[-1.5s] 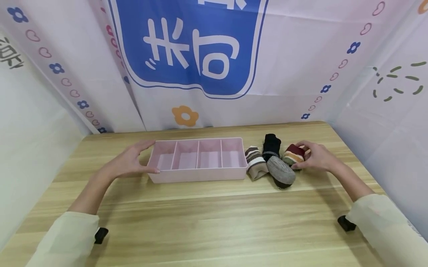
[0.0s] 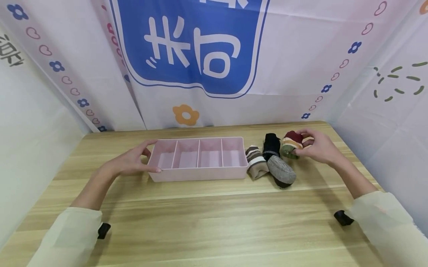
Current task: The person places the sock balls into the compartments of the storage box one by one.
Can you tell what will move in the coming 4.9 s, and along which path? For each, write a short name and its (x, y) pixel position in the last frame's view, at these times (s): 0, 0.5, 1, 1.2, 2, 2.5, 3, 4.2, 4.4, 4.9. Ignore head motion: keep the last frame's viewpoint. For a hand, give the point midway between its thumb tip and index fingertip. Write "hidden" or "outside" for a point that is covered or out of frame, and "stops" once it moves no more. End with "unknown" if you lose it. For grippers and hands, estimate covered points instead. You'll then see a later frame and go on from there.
red, cream and green striped sock ball: (292, 145) (279, 140) (268, 137) (264, 137) (233, 140) (218, 143) (209, 145) (190, 143) (185, 144) (180, 146)
right hand: (288, 143) (276, 139) (264, 136) (260, 136) (230, 138) (215, 141) (206, 143) (186, 141) (182, 142) (176, 144)

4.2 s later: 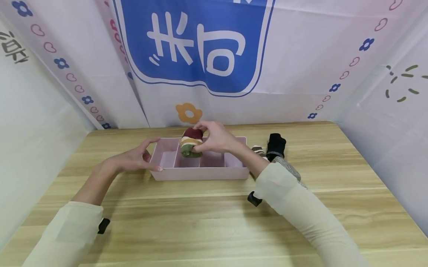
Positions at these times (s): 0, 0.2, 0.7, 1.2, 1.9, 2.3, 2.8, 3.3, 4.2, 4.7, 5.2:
red, cream and green striped sock ball: (192, 142) (188, 143) (182, 145) (178, 146) (164, 151) (167, 155) stops
right hand: (188, 141) (184, 141) (178, 143) (173, 143) (160, 147) (160, 154) (163, 152) (188, 142) (240, 133) (267, 138) (270, 143)

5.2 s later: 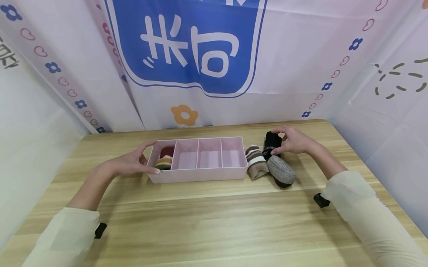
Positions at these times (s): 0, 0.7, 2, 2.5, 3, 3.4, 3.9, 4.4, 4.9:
black sock ball: (272, 145) (272, 145) (272, 145) (269, 138) (258, 135) (250, 135) (241, 137) (231, 140) (220, 145)
right hand: (265, 142) (267, 142) (268, 144) (266, 136) (255, 132) (247, 132) (239, 134) (227, 138) (215, 143)

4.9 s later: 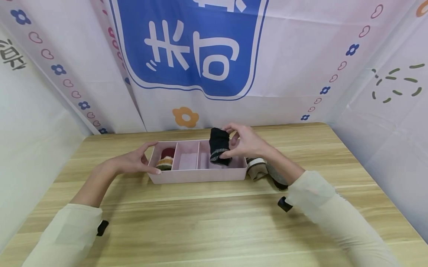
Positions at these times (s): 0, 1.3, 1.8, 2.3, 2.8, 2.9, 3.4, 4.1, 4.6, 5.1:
black sock ball: (220, 146) (200, 147) (188, 149) (186, 154) (188, 157) stops
right hand: (216, 144) (196, 145) (183, 147) (180, 154) (181, 157) (181, 157) (188, 154) (221, 144) (239, 143) (247, 155)

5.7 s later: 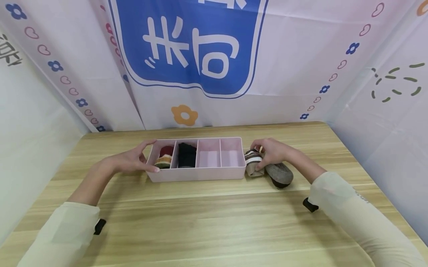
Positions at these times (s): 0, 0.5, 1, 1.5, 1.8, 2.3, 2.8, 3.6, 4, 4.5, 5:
brown and white striped sock ball: (254, 162) (254, 162) (255, 159) (255, 155) (254, 151) (254, 148) (245, 143) (231, 144) (221, 146) (213, 149) (209, 152)
right hand: (247, 160) (249, 160) (250, 156) (251, 152) (251, 149) (250, 144) (242, 141) (228, 141) (218, 144) (210, 146) (207, 149)

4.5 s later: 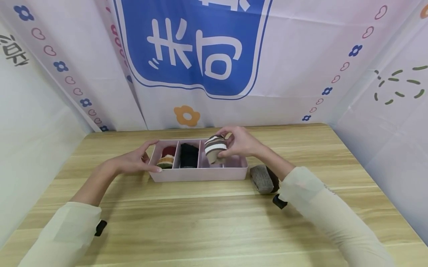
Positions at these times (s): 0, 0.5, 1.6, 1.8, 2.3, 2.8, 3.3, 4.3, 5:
brown and white striped sock ball: (215, 149) (212, 152) (210, 157) stops
right hand: (212, 147) (209, 149) (204, 157) (205, 156) (212, 149) (226, 146) (243, 147) (259, 178) (259, 173)

